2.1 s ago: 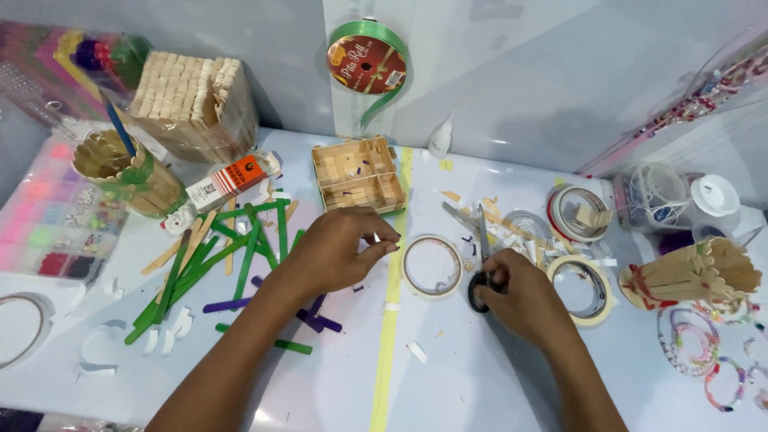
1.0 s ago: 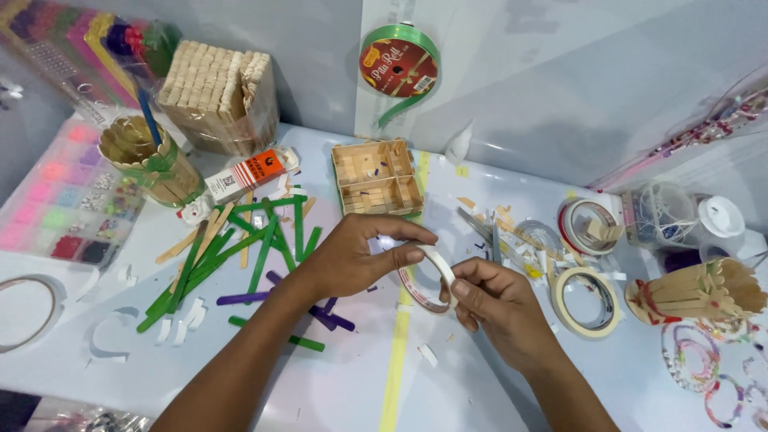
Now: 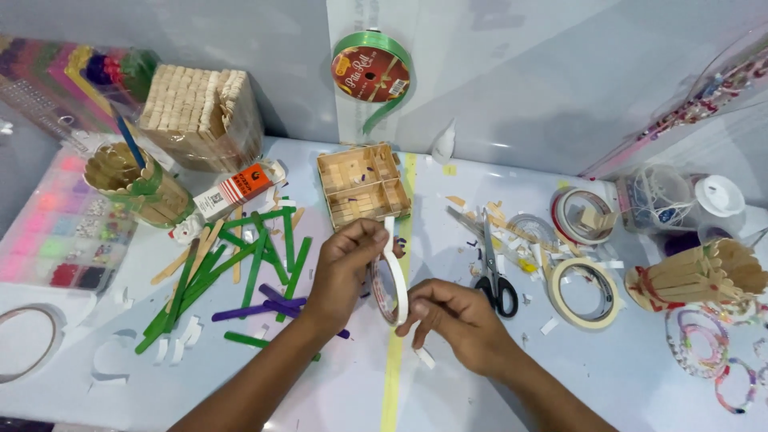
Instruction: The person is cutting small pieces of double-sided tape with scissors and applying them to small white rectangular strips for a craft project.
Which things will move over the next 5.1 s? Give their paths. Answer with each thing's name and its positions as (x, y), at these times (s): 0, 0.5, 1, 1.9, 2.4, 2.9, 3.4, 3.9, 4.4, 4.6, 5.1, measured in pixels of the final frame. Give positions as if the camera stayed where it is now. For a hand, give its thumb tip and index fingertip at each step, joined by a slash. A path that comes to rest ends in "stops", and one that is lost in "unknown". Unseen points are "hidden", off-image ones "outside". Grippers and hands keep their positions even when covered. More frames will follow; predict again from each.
left hand: (385, 235)/(389, 242) (375, 246)/(381, 245) (375, 250)/(382, 245) (396, 258)/(399, 253) (396, 261)/(399, 253) (397, 261)/(398, 258) (391, 259)/(395, 256) stops
right hand: (415, 305)/(401, 312) (410, 240)/(400, 233) (410, 242)/(406, 237) (415, 253)/(406, 247) (415, 255)/(405, 248) (413, 254)/(404, 246) (418, 243)/(412, 240) (408, 253)/(398, 247) (408, 253)/(403, 247) (407, 253)/(404, 246) (412, 245)/(403, 235)

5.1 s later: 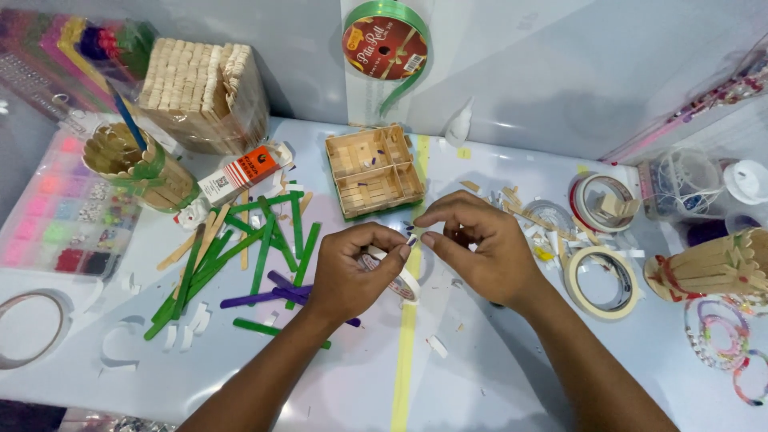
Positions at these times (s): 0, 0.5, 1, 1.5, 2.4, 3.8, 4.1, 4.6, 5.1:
tiny purple stick piece: (412, 241) hidden hidden hidden hidden (409, 240) (406, 239) (403, 234) (395, 230)
left hand: (403, 248)/(409, 244) (403, 250)/(409, 248) (404, 249)/(408, 249) (403, 246)/(407, 244) (400, 249)/(406, 247) (401, 245)/(405, 243) (401, 245)/(405, 242) (394, 240)/(400, 238) (392, 239)/(396, 225)
right hand: (427, 233)/(418, 222) (422, 236)/(410, 243) (417, 237)/(412, 243) (415, 233)/(408, 240) (417, 239)/(403, 241) (420, 236)/(410, 230) (414, 232)/(408, 235) (416, 222)/(410, 223) (414, 273)/(410, 261)

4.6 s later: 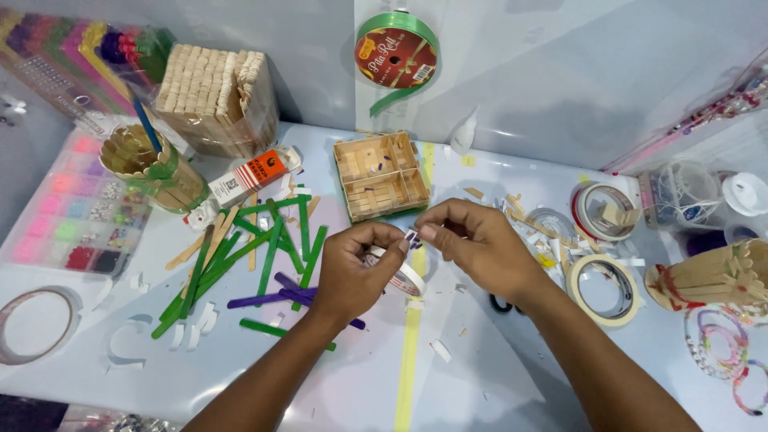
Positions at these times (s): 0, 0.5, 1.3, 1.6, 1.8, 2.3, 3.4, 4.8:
white double-sided tape roll: (402, 274) (416, 276) (449, 291) (449, 278) (462, 283) (465, 285) (466, 285) (405, 279)
left hand: (402, 244)/(407, 242) (399, 242)/(403, 229) (400, 249)/(414, 246) (412, 243)/(417, 225) (410, 249)/(412, 228) (411, 249)/(419, 227) (402, 243)/(419, 226) (386, 240)/(386, 217)
right hand: (423, 226)/(416, 228) (419, 276)/(416, 265) (447, 270)/(434, 260) (457, 274)/(446, 262) (470, 268)/(459, 259) (471, 271)/(460, 260) (470, 272)/(461, 260) (439, 297)/(419, 290)

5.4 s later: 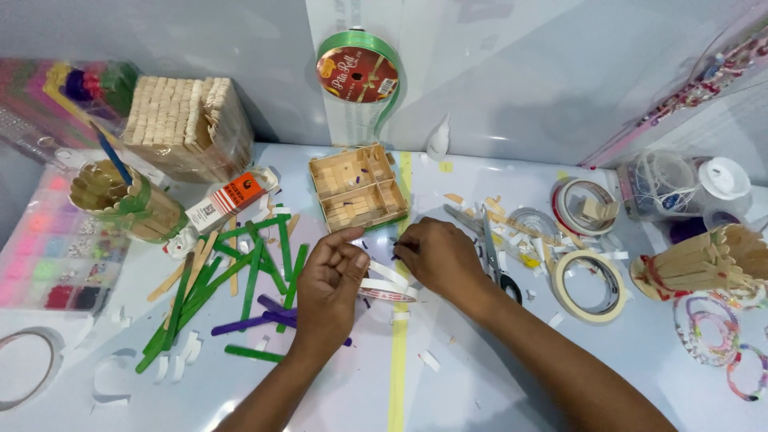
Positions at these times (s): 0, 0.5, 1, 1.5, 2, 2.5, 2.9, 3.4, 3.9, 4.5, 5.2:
tiny purple stick piece: hidden hidden (415, 255) (405, 267) (386, 278) (378, 278) (379, 277) (379, 277) (382, 277) (385, 276) (390, 279)
left hand: (360, 254)/(359, 231) (366, 258)/(363, 235) (364, 256)/(363, 236) (368, 259)/(366, 240) (375, 266)/(370, 247) (373, 267)/(368, 247) (372, 266)/(367, 246) (368, 269)/(368, 244) (375, 276)/(361, 239) stops
right hand: (402, 249)/(401, 246) (409, 247)/(409, 245) (419, 261)/(416, 249) (418, 274)/(412, 264) (396, 282)/(388, 283) (392, 283)/(383, 283) (393, 280)/(383, 280) (394, 279)/(383, 281) (393, 282)/(380, 284) (403, 279)/(383, 279) (408, 266)/(397, 278)

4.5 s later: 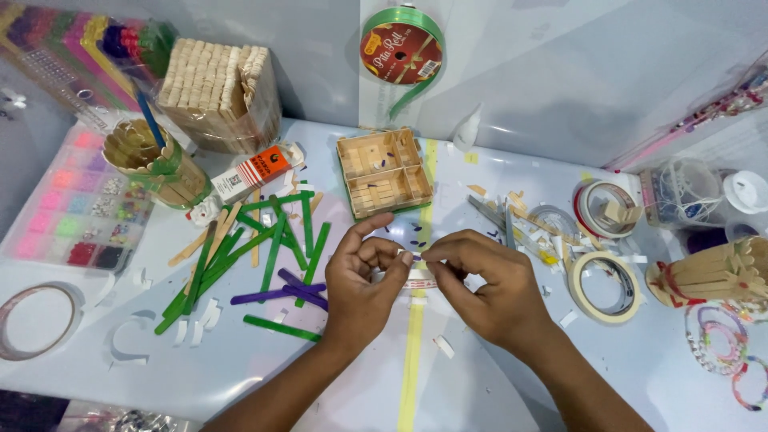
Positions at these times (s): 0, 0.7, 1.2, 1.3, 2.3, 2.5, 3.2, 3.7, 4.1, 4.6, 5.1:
white double-sided tape roll: (413, 278) (416, 280) (412, 284) (413, 283) (409, 282) (414, 279) (438, 276) (438, 278) (435, 287) (404, 284) (402, 286)
tiny purple stick piece: hidden (403, 256) (402, 258) (403, 258) (396, 250) (396, 249) (424, 273) hidden hidden hidden hidden
tiny purple stick piece: (416, 258) (418, 262) (417, 265) (418, 266) (412, 255) (412, 254) (434, 273) hidden hidden hidden hidden
left hand: (406, 258)/(389, 218) (406, 263)/(391, 221) (405, 265)/(390, 219) (407, 267)/(390, 220) (401, 254)/(392, 217) (400, 252)/(395, 220) (415, 265)/(424, 266) (415, 270)/(420, 286) (411, 262)/(421, 271) (387, 252)/(395, 264) (399, 254)/(403, 263)
right hand: (438, 262)/(419, 260) (438, 251)/(426, 262) (438, 253)/(422, 274) (439, 245)/(420, 273) (422, 285)/(416, 256) (430, 283)/(420, 270) (450, 279)/(439, 265) (449, 282)/(440, 270) (442, 288)/(440, 275) (448, 244)/(439, 236) (430, 249)/(426, 240)

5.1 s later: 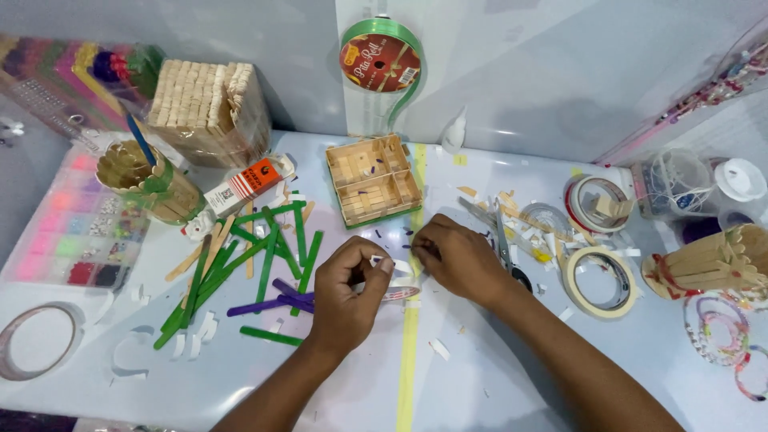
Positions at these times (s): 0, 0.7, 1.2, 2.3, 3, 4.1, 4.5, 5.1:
tiny purple stick piece: (408, 246) (428, 265) (414, 267) (410, 268) (411, 268) (411, 269) (412, 270) (406, 264)
left hand: (385, 259)/(390, 268) (390, 260)/(397, 267) (395, 262)/(404, 267) (400, 263)/(407, 268) (399, 263)/(408, 268) (401, 265)/(404, 268) (399, 262)/(401, 268) (392, 256)/(396, 262)
right hand: (420, 252)/(416, 243) (440, 274)/(431, 264) (423, 277)/(422, 266) (423, 274)/(420, 264) (422, 269)/(422, 263) (411, 270)/(408, 276) (416, 268)/(409, 274) (412, 295)/(401, 255)

